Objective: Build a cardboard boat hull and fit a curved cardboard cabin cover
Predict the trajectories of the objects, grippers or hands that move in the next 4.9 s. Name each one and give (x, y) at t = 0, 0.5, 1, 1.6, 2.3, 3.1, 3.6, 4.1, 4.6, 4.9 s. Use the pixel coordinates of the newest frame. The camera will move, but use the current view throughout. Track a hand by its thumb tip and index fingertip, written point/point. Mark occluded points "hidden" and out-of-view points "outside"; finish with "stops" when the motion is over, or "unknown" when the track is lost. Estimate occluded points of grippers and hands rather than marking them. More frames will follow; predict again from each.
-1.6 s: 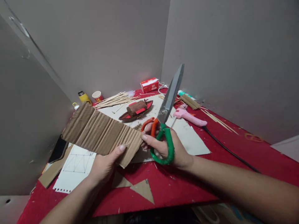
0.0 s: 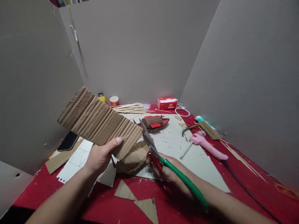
large scissors with green and orange handles: (156, 154) (157, 155) (159, 154) (166, 135) (192, 127) (206, 120) (203, 126) (204, 124) (209, 121) (212, 119)
ribbed cardboard strip with printed characters: (99, 123) (99, 123) (102, 124) (95, 120) (157, 126) (169, 114) (166, 118) (166, 118) (171, 114) (173, 113)
plain cardboard boat hull: (134, 161) (134, 161) (134, 161) (134, 161) (134, 161) (134, 161) (134, 161) (134, 161) (134, 161) (139, 154)
left hand: (119, 138)/(118, 130) (120, 137)/(119, 130) (120, 137)/(118, 126) (114, 130)/(115, 131) (124, 135)/(126, 136) (115, 140)/(114, 142) outside outside/(99, 223) (136, 187)/(133, 153) (125, 169)/(132, 148)
right hand: (163, 170)/(156, 175) (157, 167)/(155, 170) (156, 167)/(162, 172) (162, 142)/(171, 154) (169, 143)/(169, 140) (180, 137)/(182, 133) (177, 142)/(181, 138) (176, 141)/(178, 136) (181, 135)/(181, 133) (184, 135)/(181, 132)

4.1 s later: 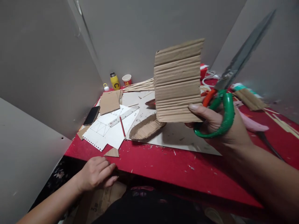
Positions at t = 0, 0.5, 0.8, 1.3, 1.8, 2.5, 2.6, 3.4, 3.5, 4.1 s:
large scissors with green and orange handles: (225, 81) (235, 73) (240, 69) outside (238, 64) (204, 77) (204, 76) (185, 91) (182, 91) (169, 93)
ribbed cardboard strip with printed characters: (178, 82) (186, 78) (188, 76) (249, 36) (186, 78) (156, 108) (157, 109) (153, 115) (150, 113) (153, 116)
plain cardboard boat hull: (146, 128) (146, 128) (149, 124) (151, 117) (142, 107) stops
left hand: (114, 176)/(118, 169) (146, 149)/(144, 123) (137, 137)/(143, 119) (129, 123)/(139, 122) (130, 95)/(130, 97) (151, 101)/(156, 101) (152, 102)/(157, 102) (143, 91)/(145, 89) (141, 90)/(145, 88) (145, 94)/(151, 93)
right hand: (187, 105)/(192, 102) (194, 99)/(196, 97) (197, 97)/(196, 97) (236, 79)/(264, 68) (196, 95)/(198, 93) (187, 98)/(186, 104) (187, 98)/(187, 103) (185, 112)/(172, 114) unknown

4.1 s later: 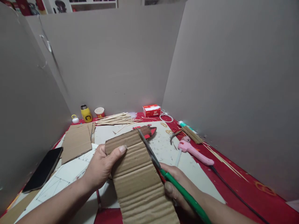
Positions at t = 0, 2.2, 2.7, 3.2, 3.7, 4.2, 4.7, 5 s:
large scissors with green and orange handles: (158, 165) (200, 186) (191, 176) (193, 167) stops
ribbed cardboard strip with printed characters: (138, 179) (110, 133) (118, 136) (145, 142) (150, 125) (146, 128) (146, 132) (145, 132)
left hand: (125, 147)/(130, 143) (95, 121)/(93, 118) (105, 126)/(104, 123) (119, 140)/(119, 130) (132, 129)/(140, 120) (133, 125)/(138, 124) (132, 128)/(136, 127) (131, 129)/(136, 127)
right hand: (165, 186)/(141, 173) (209, 194)/(208, 188) (199, 173)/(199, 166) (155, 154)/(154, 159) (166, 129)/(155, 120) (160, 131)/(151, 125) (158, 135)/(148, 130) (156, 138)/(148, 131)

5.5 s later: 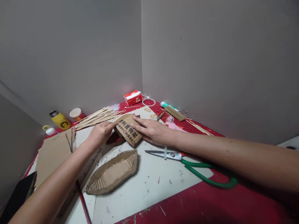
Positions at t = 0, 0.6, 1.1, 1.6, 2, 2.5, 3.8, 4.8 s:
ribbed cardboard strip with printed characters: (128, 128) (128, 128) (124, 128) (127, 185) (115, 192) (136, 213) outside outside
left hand: (112, 127)/(118, 124) (112, 126)/(117, 125) (99, 124)/(106, 116) (101, 176)/(108, 159) (99, 177)/(105, 166) (107, 187)/(115, 171) (113, 194)/(116, 220) (109, 190)/outside
right hand: (141, 133)/(131, 125) (140, 133)/(130, 125) (139, 136)/(129, 115) (139, 186)/(122, 163) (134, 207)/(117, 185) (137, 178)/(129, 183) outside outside

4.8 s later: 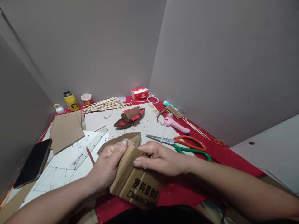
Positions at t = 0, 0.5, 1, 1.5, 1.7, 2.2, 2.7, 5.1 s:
ribbed cardboard strip with printed characters: (137, 177) (135, 175) (152, 163) (149, 169) (148, 166) (151, 170) (141, 164) (145, 160)
left hand: (130, 140)/(132, 162) (132, 143)/(133, 170) (121, 156)/(137, 133) (133, 163)/(141, 138) (129, 159)/(138, 135) (129, 158)/(138, 138) (136, 165)/(139, 145) (133, 171)/(140, 154)
right hand: (134, 162)/(134, 169) (137, 165)/(140, 170) (142, 137)/(137, 143) (141, 145)/(138, 152) (144, 153)/(137, 156) (146, 156)/(136, 157) (155, 166)/(142, 163) (154, 175)/(153, 173)

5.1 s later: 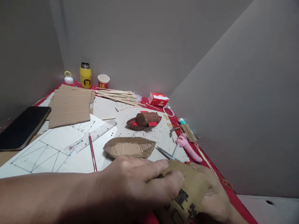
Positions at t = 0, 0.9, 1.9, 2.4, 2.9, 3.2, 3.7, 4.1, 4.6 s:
ribbed cardboard strip with printed characters: (181, 190) (182, 193) (160, 147) (141, 140) (138, 143) (137, 145) (136, 147) (136, 146) (135, 145)
left hand: (176, 208)/(179, 179) (166, 194)/(192, 167) (142, 138)/(153, 129) (129, 133)/(138, 132) (125, 137)/(130, 138) (120, 138)/(124, 140) (116, 143)/(118, 142) (117, 142)/(117, 141) (119, 141)/(125, 140)
right hand: (188, 214)/(181, 207) (203, 222)/(183, 202) (181, 161)/(173, 144) (154, 150)/(151, 146) (149, 152)/(149, 153) (148, 155)/(145, 157) (144, 160)/(142, 157) (145, 158)/(140, 155) (146, 156)/(139, 152)

